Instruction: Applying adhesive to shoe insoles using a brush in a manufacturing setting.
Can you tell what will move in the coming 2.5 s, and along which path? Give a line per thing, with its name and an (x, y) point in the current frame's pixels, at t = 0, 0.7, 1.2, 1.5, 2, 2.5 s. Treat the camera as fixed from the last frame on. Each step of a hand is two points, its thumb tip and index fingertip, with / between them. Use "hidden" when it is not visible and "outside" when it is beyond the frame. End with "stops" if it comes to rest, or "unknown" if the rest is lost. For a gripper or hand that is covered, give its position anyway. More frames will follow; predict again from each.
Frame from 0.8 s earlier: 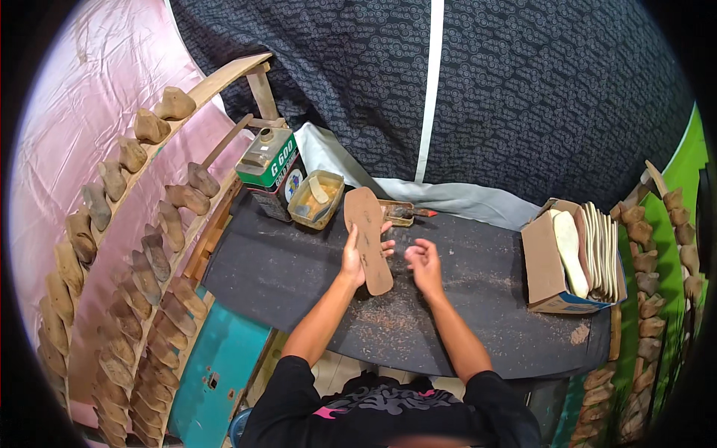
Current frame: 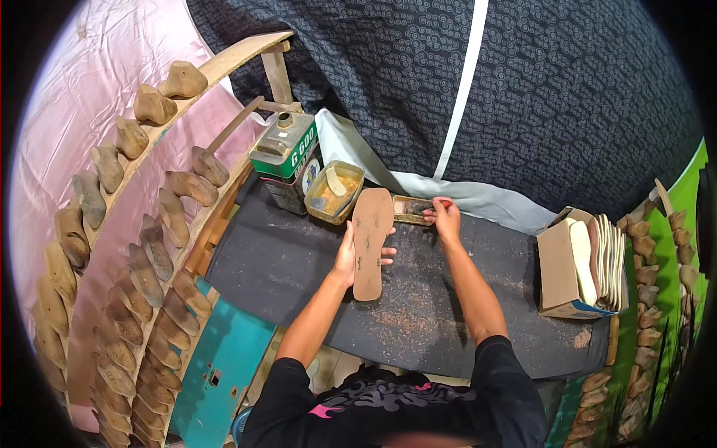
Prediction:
brown shoe insole: (370, 243) (384, 247) (384, 251) (392, 252) (404, 259) (405, 273)
glue brush with red-tipped handle: (427, 206) (436, 204) (448, 203) (457, 212) (458, 239) (465, 248)
left hand: (346, 221)/(384, 220) (359, 222)/(400, 226) (363, 224)/(400, 225) (370, 226)/(407, 228) (384, 232)/(421, 242) (386, 245)/(424, 255)
right hand: (437, 200)/(435, 200) (435, 197)/(438, 196) (458, 197)/(459, 196) (480, 208)/(477, 207) (474, 234)/(471, 234) (479, 244)/(478, 246)

